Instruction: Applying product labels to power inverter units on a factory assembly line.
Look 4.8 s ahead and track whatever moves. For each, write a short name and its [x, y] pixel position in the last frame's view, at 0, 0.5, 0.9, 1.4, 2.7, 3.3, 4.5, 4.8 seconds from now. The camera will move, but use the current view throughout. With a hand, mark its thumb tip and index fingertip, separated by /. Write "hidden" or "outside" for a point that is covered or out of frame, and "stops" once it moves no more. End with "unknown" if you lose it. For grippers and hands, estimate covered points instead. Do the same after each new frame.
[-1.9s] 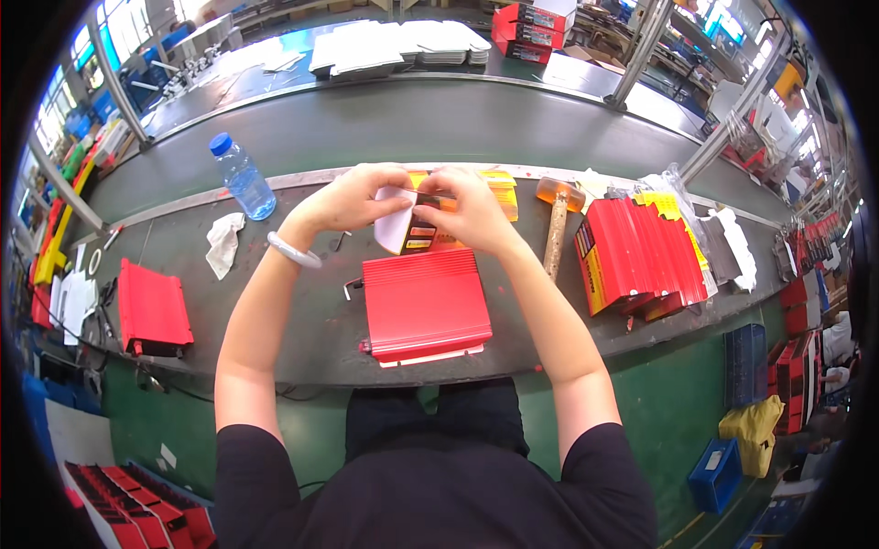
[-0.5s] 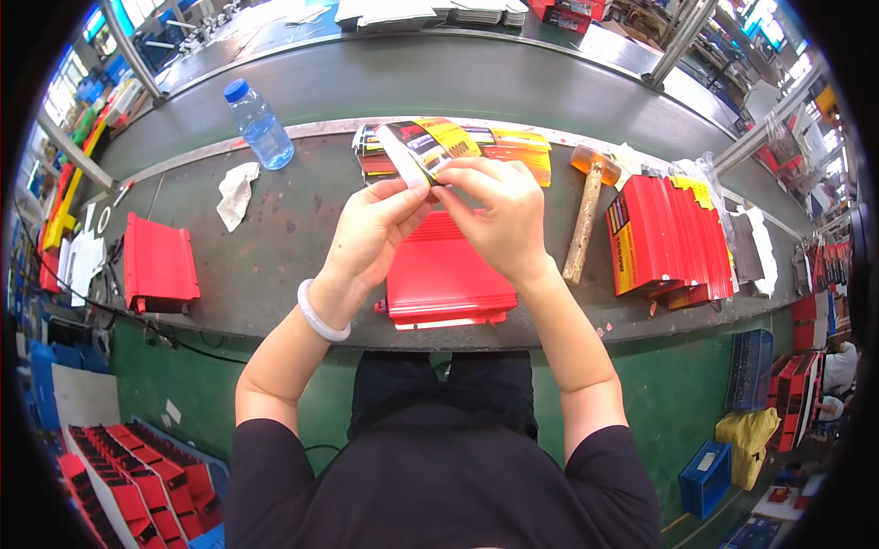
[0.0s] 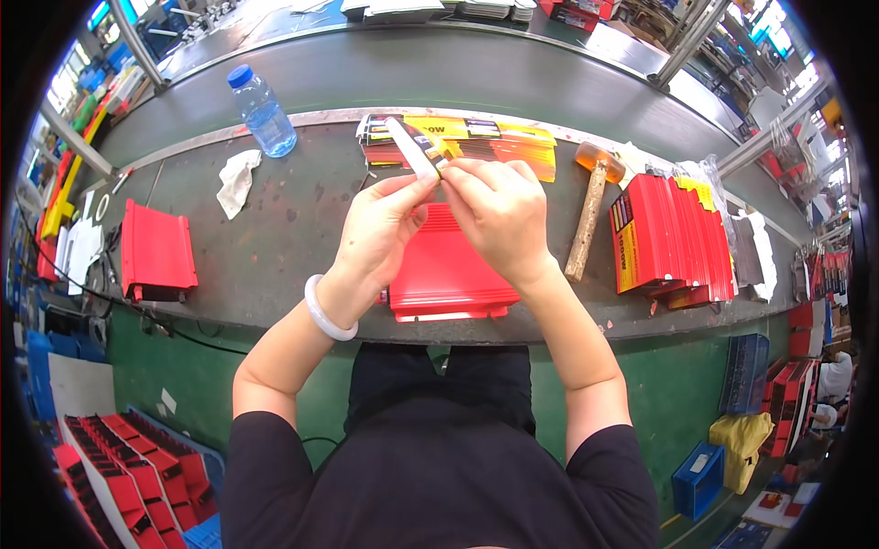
yellow and black 1000W label: [422, 145] [421, 148] [526, 119] [589, 124] [474, 204] [466, 240] [456, 259] [460, 258]
white backing sheet: [409, 151] [415, 147] [430, 111] [395, 144] [372, 164] stops
left hand: [425, 178]/[429, 173] [429, 175]/[438, 170] [381, 121]/[387, 125] [386, 137]/[371, 106] [398, 203]/[414, 187] [390, 242]/[391, 233] [395, 260]/[372, 208] unknown
right hand: [452, 186]/[453, 175] [452, 184]/[456, 174] [573, 140]/[561, 128] [608, 153]/[600, 146] [544, 220]/[555, 214] [534, 253]/[550, 238] [520, 250]/[539, 223] [521, 251]/[540, 223]

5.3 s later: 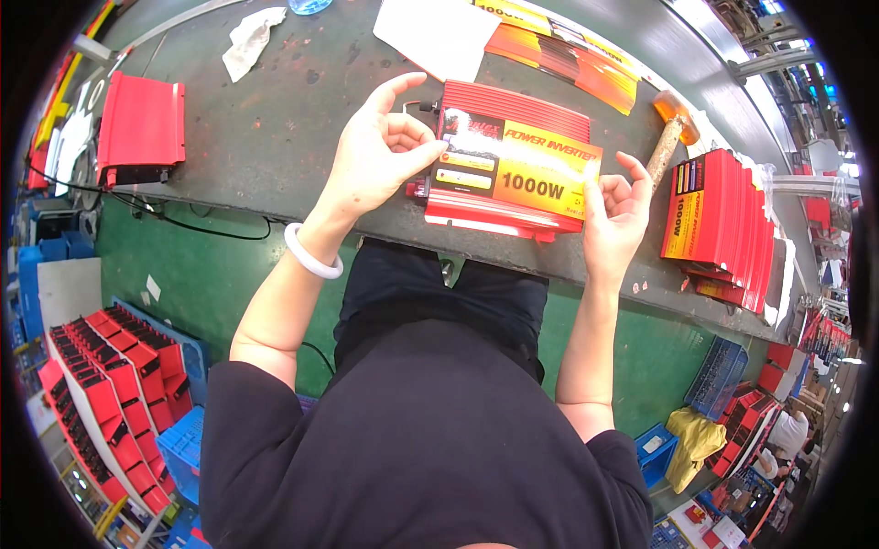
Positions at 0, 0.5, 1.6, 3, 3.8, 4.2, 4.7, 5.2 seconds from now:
yellow and black 1000W label: [515, 165] [513, 163] [513, 163] [514, 159] [543, 170] [518, 165] [518, 165] [512, 161]
right hand: [588, 177]/[616, 156] [583, 180]/[613, 158] [580, 188]/[612, 163] [585, 189]/[612, 166] [457, 214]/[499, 134] [566, 209]/[611, 167] [509, 232]/[546, 171] [607, 178]/[604, 158]

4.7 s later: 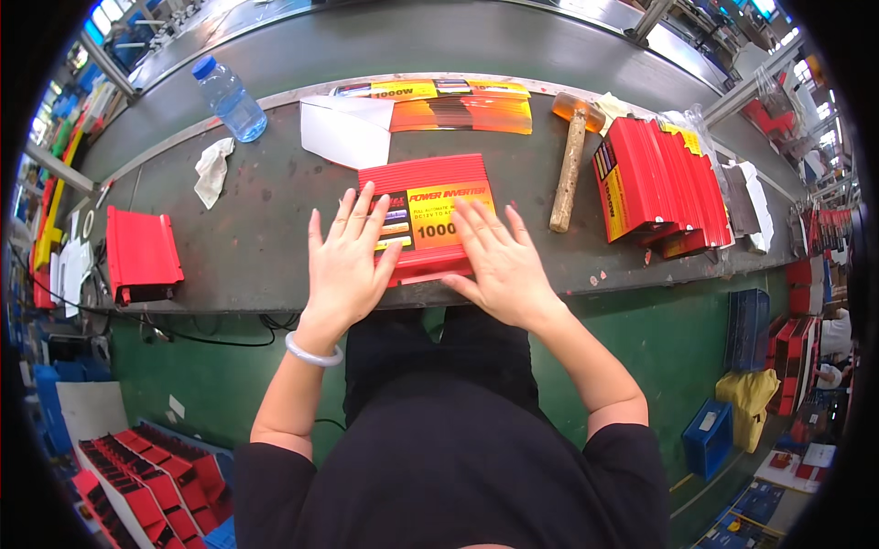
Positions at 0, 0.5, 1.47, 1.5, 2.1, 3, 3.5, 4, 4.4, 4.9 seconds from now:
red power inverter: [427, 218] [430, 218] [432, 212] [434, 210] [433, 201] [611, 241] [638, 275] [616, 211] [601, 203] [599, 204]
yellow and black 1000W label: [431, 218] [429, 216] [432, 221] [435, 222] [432, 219] [577, 281] [604, 304] [577, 221] stops
orange mallet with wooden handle: [570, 155] [570, 155] [570, 155] [570, 155] [570, 155] [570, 155] [568, 138] [541, 104] [577, 90] [607, 115]
left hand: [393, 243]/[382, 199] [355, 213]/[341, 194] [372, 228]/[358, 193] [380, 236]/[356, 191] [393, 252]/[355, 176] [539, 182]/[533, 162] [574, 150]/[552, 146] [536, 129]/[516, 123] [542, 114]/[535, 96] [582, 122]/[582, 109]
right hand: [448, 275]/[461, 213] [518, 196]/[517, 180] [510, 192]/[495, 179] [514, 194]/[500, 176] [481, 243]/[506, 175] [616, 319]/[662, 271] [629, 342]/[668, 313] [589, 263]/[636, 257] [575, 263]/[624, 251] [620, 299]/[644, 296]

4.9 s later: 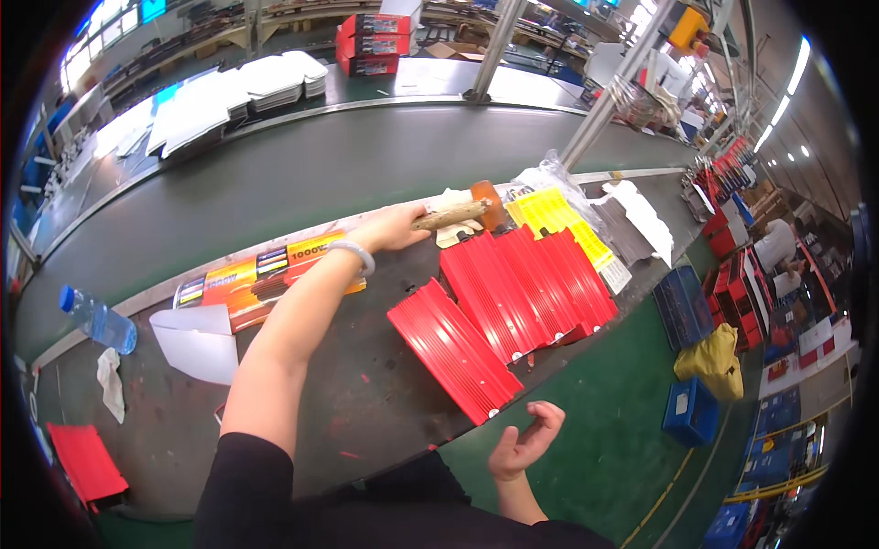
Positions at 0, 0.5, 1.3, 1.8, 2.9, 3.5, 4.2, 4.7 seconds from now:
red power inverter: [86, 465] [86, 465] [86, 465] [109, 453] [301, 401] [279, 417] [285, 422] [285, 422]
white backing sheet: [195, 342] [195, 342] [195, 342] [195, 342] [141, 388] hidden hidden hidden
orange mallet with wooden handle: [450, 214] [428, 218] stops
left hand: [426, 234]/[424, 216] [324, 332]/[319, 322] unknown
right hand: [506, 425]/[534, 406] [507, 434]/[510, 410] [181, 420]/[162, 393] [147, 494]/[116, 452] [352, 351]/[348, 357] [339, 343]/[338, 330] [245, 276]/[245, 262] [245, 277]/[253, 274]

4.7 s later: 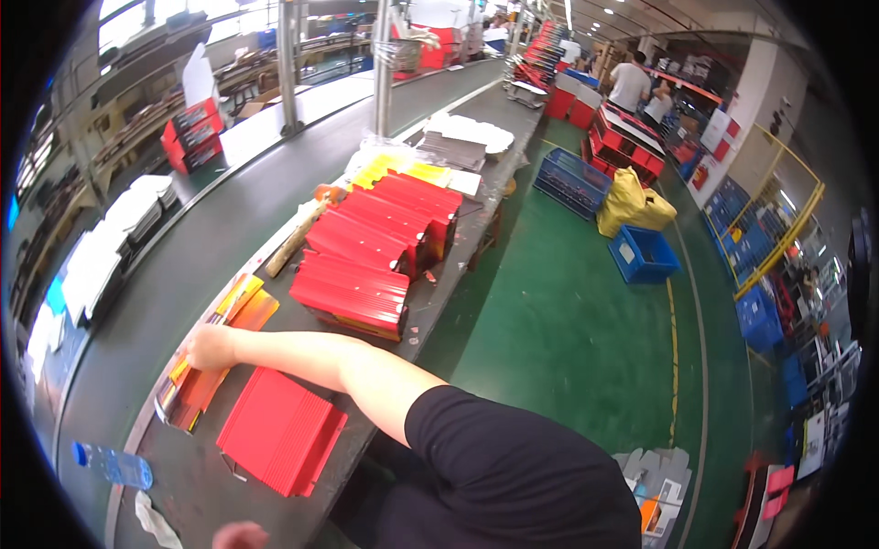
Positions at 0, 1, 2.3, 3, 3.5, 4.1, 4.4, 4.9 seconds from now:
yellow and black 1000W label: hidden [172, 391] [182, 436] [199, 283] [160, 366] [191, 440] [200, 417] [226, 395]
white backing sheet: hidden hidden [176, 438] [165, 370] [192, 436] stops
yellow and black 1000W label: hidden hidden hidden [236, 338] [234, 381] stops
left hand: outside/[230, 521] [191, 446]/[192, 440] [195, 448]/[195, 445] [150, 429]/[152, 426] [151, 421]/[151, 389] [174, 487]/[155, 460] [174, 480]/[163, 468] [202, 459]/[200, 449]
right hand: [200, 362]/[205, 357] [202, 335]/[182, 339] [192, 429]/[196, 424] [228, 257]/[218, 256] [177, 380]/[173, 379] [221, 389]/[212, 378] [246, 372]/[242, 359] [276, 346]/[272, 331]

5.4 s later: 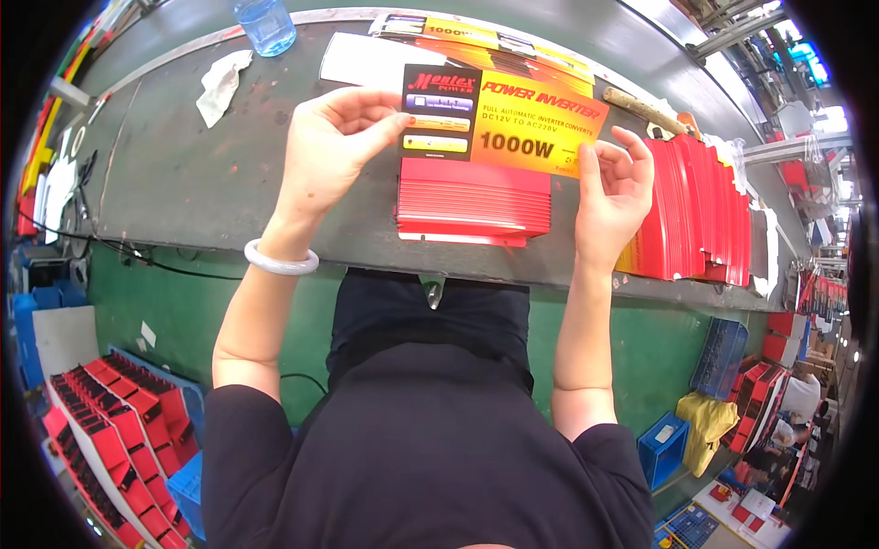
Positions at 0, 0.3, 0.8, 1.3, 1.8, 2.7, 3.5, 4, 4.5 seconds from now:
red power inverter: [474, 189] [474, 189] [474, 189] [474, 189] [474, 189] [511, 219] [500, 223] [536, 265] [442, 199]
yellow and black 1000W label: [500, 121] [521, 74] [570, 31] [501, 123] [214, 32] [291, 94] [490, 105] [440, 131] [322, 176]
left hand: [402, 120]/[401, 99] [398, 71]/[400, 50] [388, 15]/outside [401, 65]/[401, 61] [122, 119]/[130, 92] [247, 133]/[264, 100] [505, 90]/[526, 114] [471, 120]/[486, 127] [314, 163]/[335, 131]
right hand: [583, 148]/[613, 131] [619, 115]/[649, 101] [696, 94]/[733, 90] [565, 207]/[601, 180] [455, 85]/[470, 70] [416, 239]/[393, 198] [487, 322]/[475, 308] [518, 299]/[517, 264] [505, 195]/[496, 187]

